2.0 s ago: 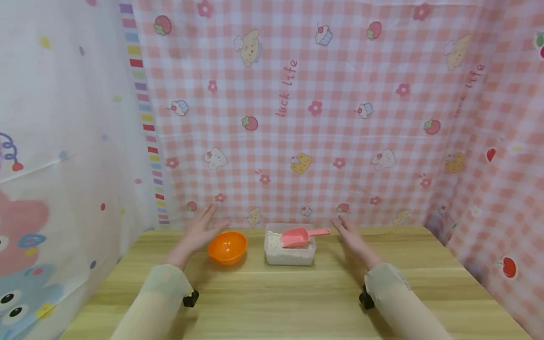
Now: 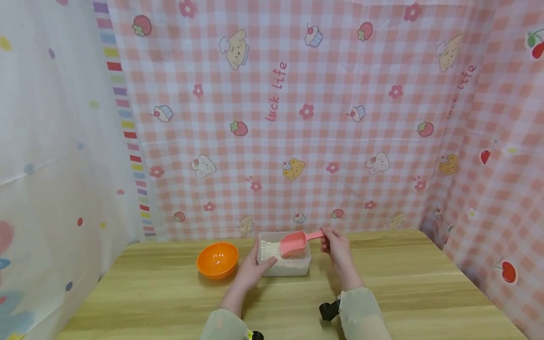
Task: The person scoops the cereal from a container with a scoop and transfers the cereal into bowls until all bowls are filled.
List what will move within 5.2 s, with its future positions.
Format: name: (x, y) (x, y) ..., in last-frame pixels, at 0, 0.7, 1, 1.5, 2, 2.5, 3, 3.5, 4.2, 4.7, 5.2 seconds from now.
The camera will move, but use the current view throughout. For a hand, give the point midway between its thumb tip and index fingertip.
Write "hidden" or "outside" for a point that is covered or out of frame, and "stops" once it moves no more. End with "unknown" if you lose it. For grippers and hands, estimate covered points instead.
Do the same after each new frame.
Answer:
pink plastic scoop: (299, 241) (305, 241) (301, 243) (298, 249) (291, 249) (283, 249) (292, 247) (294, 246) (298, 239) (292, 230) (280, 227)
right hand: (318, 226) (318, 223) (316, 229) (313, 237) (304, 237) (297, 239) (309, 236) (311, 237) (315, 231) (309, 223) (298, 218)

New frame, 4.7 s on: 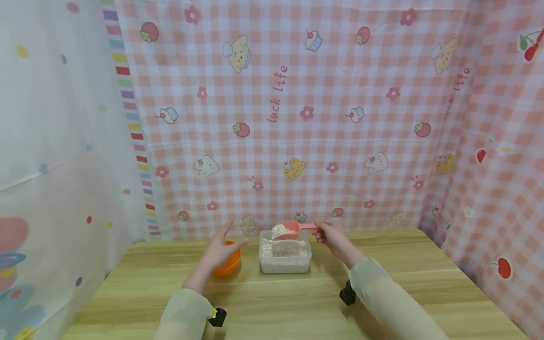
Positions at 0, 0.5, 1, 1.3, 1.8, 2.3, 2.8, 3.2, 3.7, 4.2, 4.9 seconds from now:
pink plastic scoop: (293, 229) (281, 225) (265, 227) (256, 229) (244, 233) (240, 240) (238, 243) (238, 243) (248, 234) (277, 224) (301, 228)
left hand: (240, 226) (224, 242) (219, 252) (219, 252) (218, 253) (219, 253) (218, 253) (218, 252) (218, 251) (235, 233) (270, 242)
right hand: (310, 221) (299, 217) (283, 216) (274, 216) (261, 220) (254, 224) (244, 228) (246, 227) (262, 217) (291, 209) (314, 214)

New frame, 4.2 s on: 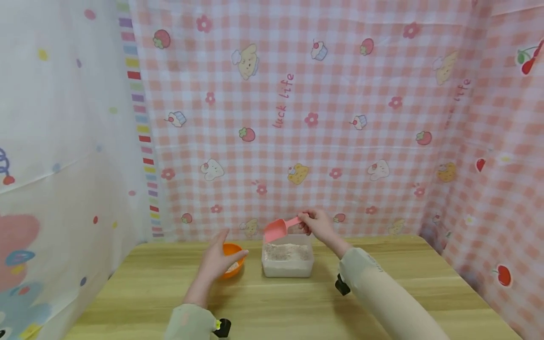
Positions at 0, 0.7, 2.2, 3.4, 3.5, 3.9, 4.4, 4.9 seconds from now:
pink plastic scoop: (280, 228) (304, 232) (290, 242) (286, 240) (287, 241) (291, 235) (292, 227) (295, 220)
left hand: (239, 235) (273, 245) unknown
right hand: (295, 213) (317, 218) (305, 230) (301, 228) (303, 229) (307, 228) (309, 219) (311, 213)

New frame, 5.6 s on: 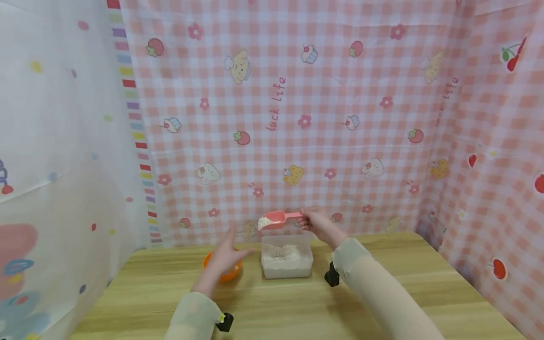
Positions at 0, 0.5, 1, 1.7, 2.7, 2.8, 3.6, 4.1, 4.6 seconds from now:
pink plastic scoop: (280, 219) (261, 222) (251, 228) (244, 234) (230, 252) (231, 252) (244, 240) (276, 224) (299, 231)
left hand: (245, 232) (223, 245) (218, 254) (218, 256) (220, 258) (219, 258) (219, 250) (245, 235) (269, 241)
right hand: (296, 209) (278, 211) (268, 217) (261, 223) (238, 236) (238, 236) (255, 221) (289, 206) (306, 212)

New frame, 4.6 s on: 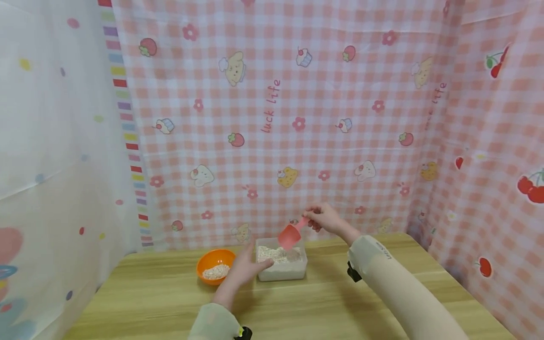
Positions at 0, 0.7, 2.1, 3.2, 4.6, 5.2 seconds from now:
pink plastic scoop: (293, 232) (297, 245) (289, 253) stops
right hand: (300, 214) (299, 222) (302, 241) (298, 238) (302, 239) (304, 240)

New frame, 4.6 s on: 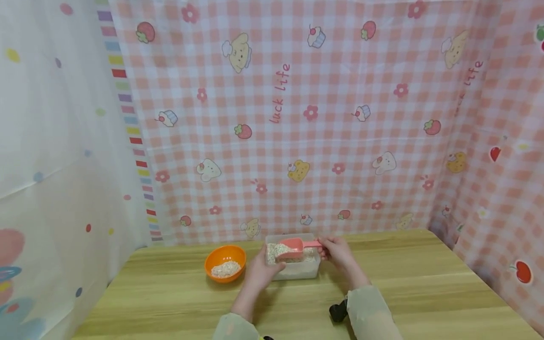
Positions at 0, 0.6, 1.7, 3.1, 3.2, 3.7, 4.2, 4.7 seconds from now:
pink plastic scoop: (297, 246) (298, 247) (298, 229) (246, 237) (244, 237) (235, 241) (236, 246) (242, 242)
left hand: (273, 249) (273, 249) (236, 238) (221, 258) stops
right hand: (314, 236) (316, 237) (314, 220) (263, 221) (261, 222) (250, 227) stops

